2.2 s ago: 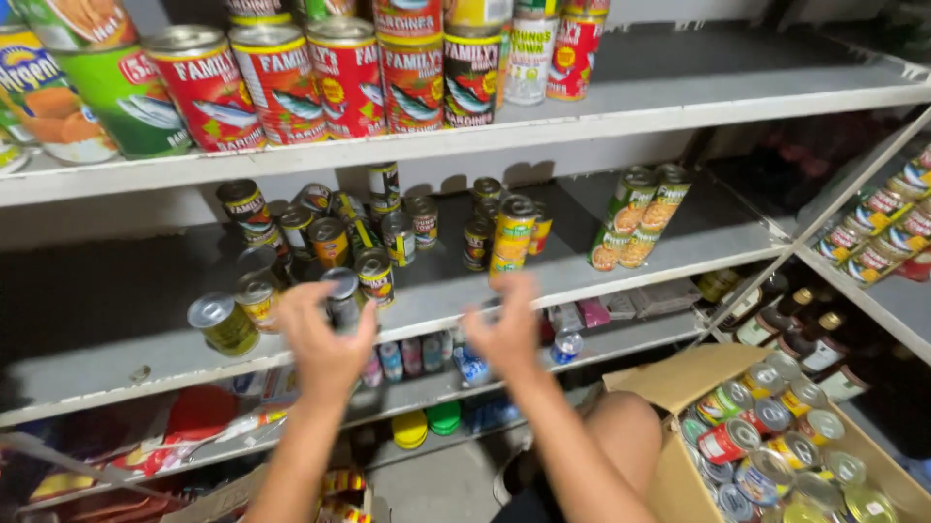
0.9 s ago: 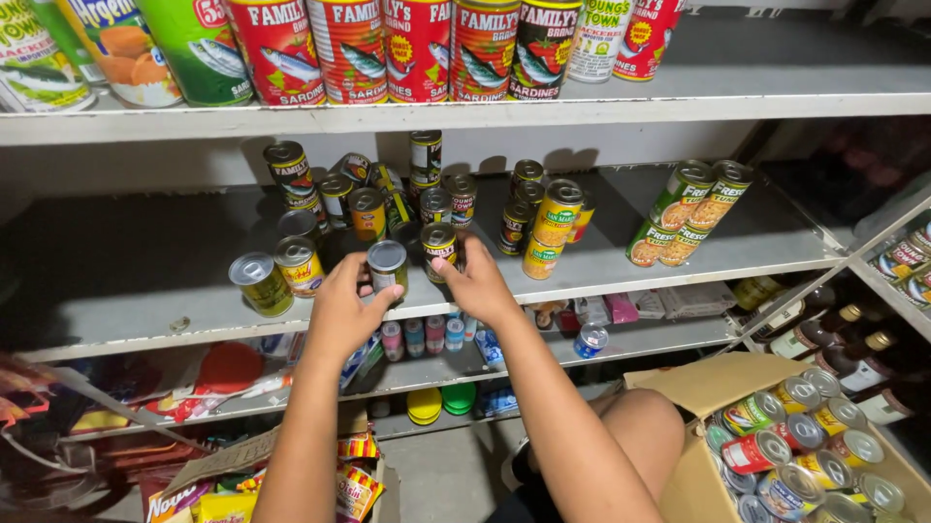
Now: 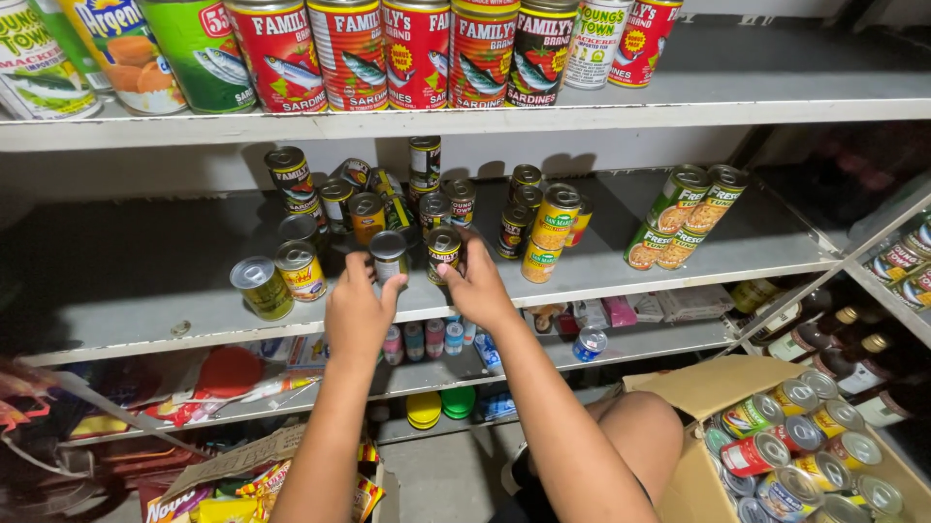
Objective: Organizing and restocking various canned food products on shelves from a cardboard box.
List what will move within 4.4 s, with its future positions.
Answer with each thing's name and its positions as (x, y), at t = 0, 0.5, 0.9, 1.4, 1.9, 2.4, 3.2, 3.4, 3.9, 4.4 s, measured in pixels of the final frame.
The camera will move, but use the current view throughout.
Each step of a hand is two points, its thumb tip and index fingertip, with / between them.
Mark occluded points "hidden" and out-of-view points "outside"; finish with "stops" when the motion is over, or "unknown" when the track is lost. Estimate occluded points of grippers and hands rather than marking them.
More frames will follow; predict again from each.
olive can with silver lid: (388, 257) (404, 240) (416, 240) (416, 240) (416, 240) (416, 240) (447, 241) stops
black Family's sardines can: (444, 254) (442, 258) (446, 258) (447, 260) (448, 259) (468, 244) (480, 237) (482, 234) (481, 238) (501, 266)
black Family's sardines can: (425, 158) (425, 158) (425, 158) (425, 158) (425, 158) (425, 158) (425, 158) (425, 158) (425, 158) (402, 175)
left hand: (404, 278)/(365, 258) (417, 258)/(388, 249) (368, 247)/(370, 234) (348, 202)/(347, 192) (343, 208)/(347, 209) (409, 254)/(407, 221) (443, 259)/(423, 227) (426, 183)/(403, 164) (438, 187)/(417, 163) (429, 200)/(396, 185)
right hand: (441, 268)/(456, 227) (440, 271)/(451, 232) (430, 272)/(455, 232) (432, 269)/(449, 239) (437, 267)/(456, 229) (457, 257)/(478, 235) (468, 255)/(506, 225) (463, 250)/(497, 233) (464, 253)/(498, 232) (483, 278)/(519, 248)

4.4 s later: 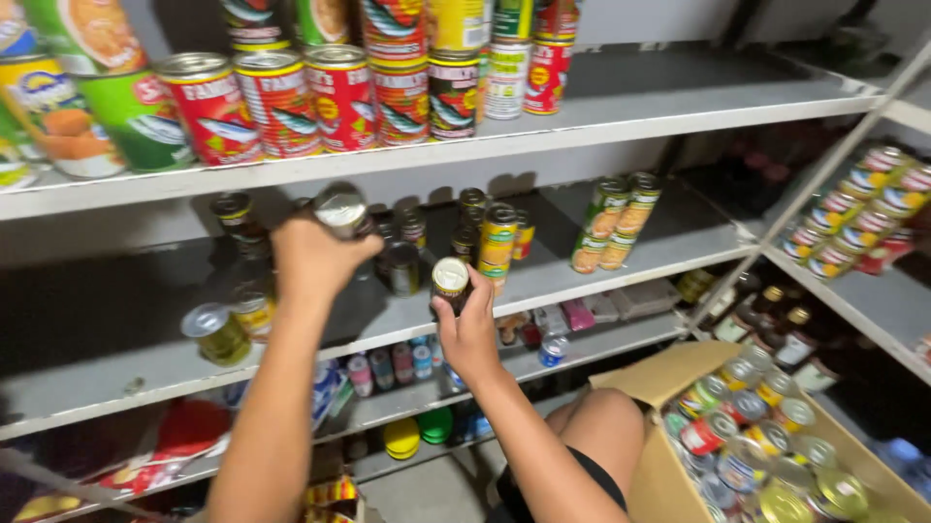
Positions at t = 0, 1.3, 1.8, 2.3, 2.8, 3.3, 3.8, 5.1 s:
black Family's sardines can: (451, 286) (658, 458) (639, 447) (781, 333) (759, 344) (756, 351) (719, 324) (555, 283)
black Family's sardines can: (342, 212) (718, 323) (659, 313) (702, 392) (724, 414) (723, 419) (692, 397) (512, 361)
dark red Young's Town can: hidden (665, 389) (631, 383) (658, 473) (668, 481) (670, 484) (633, 457) (415, 396)
left hand: (376, 231)/(343, 221) (675, 370)/(699, 345) (651, 356)/(655, 330) (696, 448)/(705, 425) (711, 464)/(724, 439) (716, 468)/(728, 442) (675, 440)/(683, 422) (434, 418)/(426, 365)
right hand: (438, 300)/(468, 267) (648, 447)/(659, 415) (625, 441)/(640, 410) (805, 330)/(783, 300) (771, 354)/(769, 306) (759, 369)/(745, 316) (673, 355)/(675, 315) (524, 320)/(519, 299)

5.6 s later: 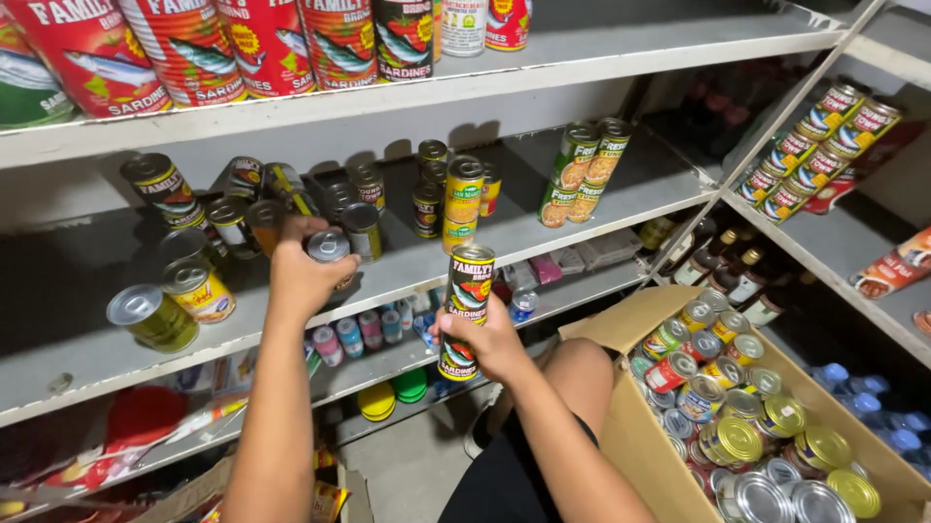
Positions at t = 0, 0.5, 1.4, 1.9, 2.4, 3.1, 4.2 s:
black Family's sardines can: (470, 283) (466, 288) (668, 312) (821, 381) (755, 400) (762, 412) (754, 411)
black Family's sardines can: (461, 349) (462, 355) (655, 371) (795, 435) (730, 450) (724, 450) (722, 452)
black Family's sardines can: (428, 212) (504, 218) (707, 233) (864, 313) (784, 344) (805, 367) (789, 366)
left hand: (356, 256)/(323, 222) (427, 216)/(423, 167) (698, 241)/(695, 200) (877, 337)/(862, 293) (805, 362)/(782, 322) (797, 394)/(800, 375) (766, 378)/(777, 381)
right hand: (444, 318)/(446, 298) (443, 324)/(444, 305) (635, 342)/(650, 321) (765, 399)/(783, 371) (713, 420)/(719, 407) (720, 421)/(722, 409) (789, 426)/(725, 403)

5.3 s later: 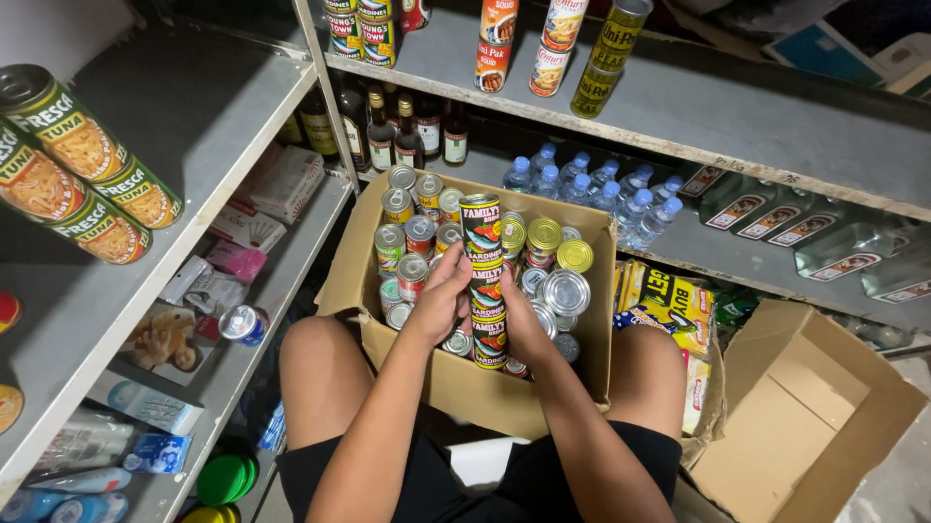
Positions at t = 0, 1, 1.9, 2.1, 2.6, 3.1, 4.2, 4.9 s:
black Family's sardines can: (486, 288) (484, 285) outside outside outside outside outside outside
black Family's sardines can: (489, 341) (485, 340) (412, 68) (409, 51) (413, 51) (411, 42) (401, 27) (400, 17)
black Family's sardines can: (482, 230) (477, 230) outside outside outside outside outside outside
left hand: (465, 258)/(480, 242) (463, 261)/(478, 237) (409, 74)/(390, 40) (416, 62)/(392, 23) (318, 43)/(286, 9) (314, 58)/(278, 30) stops
right hand: (509, 273)/(466, 290) (475, 308)/(479, 266) (396, 22)/outside outside (404, 2)/outside (404, 37)/(418, 5) (396, 25)/outside (393, 24)/outside

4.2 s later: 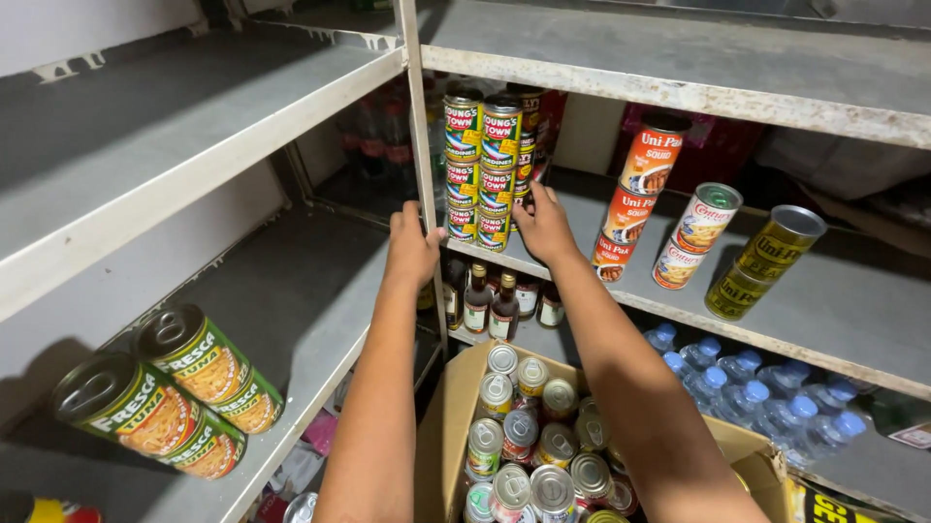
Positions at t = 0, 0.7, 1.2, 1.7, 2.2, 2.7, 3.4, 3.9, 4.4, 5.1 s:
stack of orange Uni-Pak cans: (633, 206) (633, 206) (633, 206) (636, 221) (642, 217) (631, 210) (558, 207) (555, 213) (552, 231) (552, 231)
left hand: (441, 230)/(420, 205) (440, 229)/(419, 205) (436, 238)/(418, 210) (437, 246)/(419, 220) (609, 278)/(591, 249) (610, 256)/(598, 223) (538, 274)/(528, 249) (545, 291)/(529, 263) (498, 438)/(488, 386) outside
right hand: (514, 206)/(522, 180) (511, 206)/(520, 176) (531, 232)/(538, 212) (607, 285)/(650, 258) (616, 273)/(640, 241) (614, 269)/(629, 240) (548, 265)/(562, 234) (543, 278)/(555, 249) (521, 499)/(501, 428) outside

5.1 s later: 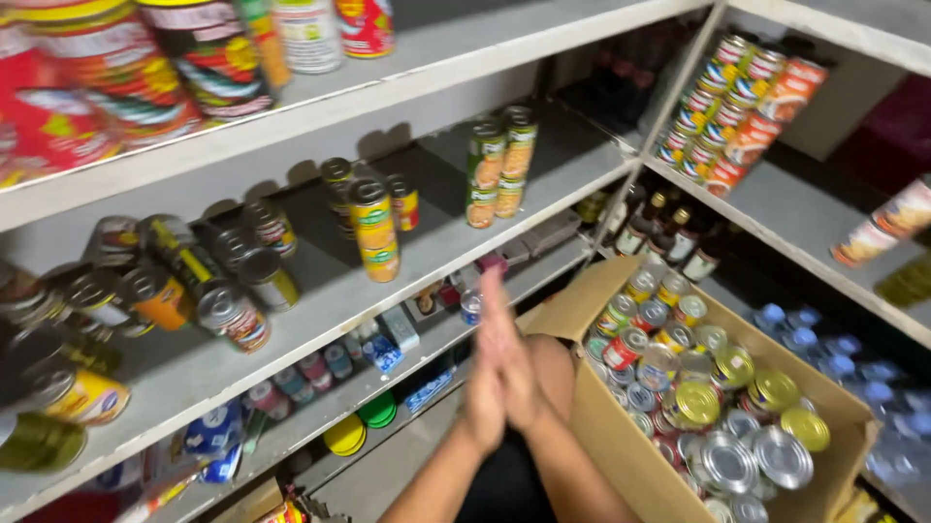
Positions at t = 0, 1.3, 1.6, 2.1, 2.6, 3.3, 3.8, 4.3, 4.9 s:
olive can with silver lid: (269, 280) (269, 280) (269, 280) (267, 269) (305, 244) stops
dark red Young's Town can: (236, 318) (236, 318) (236, 318) (246, 302) (258, 294) (295, 291) (298, 291) (291, 304) (297, 308)
dark red Young's Town can: (237, 251) (237, 251) (237, 251) (237, 251) (237, 251) (237, 251) (242, 251) (252, 264) (270, 262)
left hand: (492, 346)/(499, 293) (379, 267)/(355, 237) (367, 288)/(345, 258) (263, 324)/(219, 308) (279, 310)/(233, 293) (280, 316)/(258, 275) (258, 264)/(233, 221) (279, 254)/(227, 237) (268, 294)/(262, 270)
right hand: (495, 330)/(486, 275) (373, 254)/(388, 225) (369, 258)/(390, 222) (270, 295)/(276, 239) (309, 258)/(310, 223) (289, 318)/(293, 271) (299, 322)/(312, 279) (294, 330)/(294, 292) (300, 327)/(291, 287)

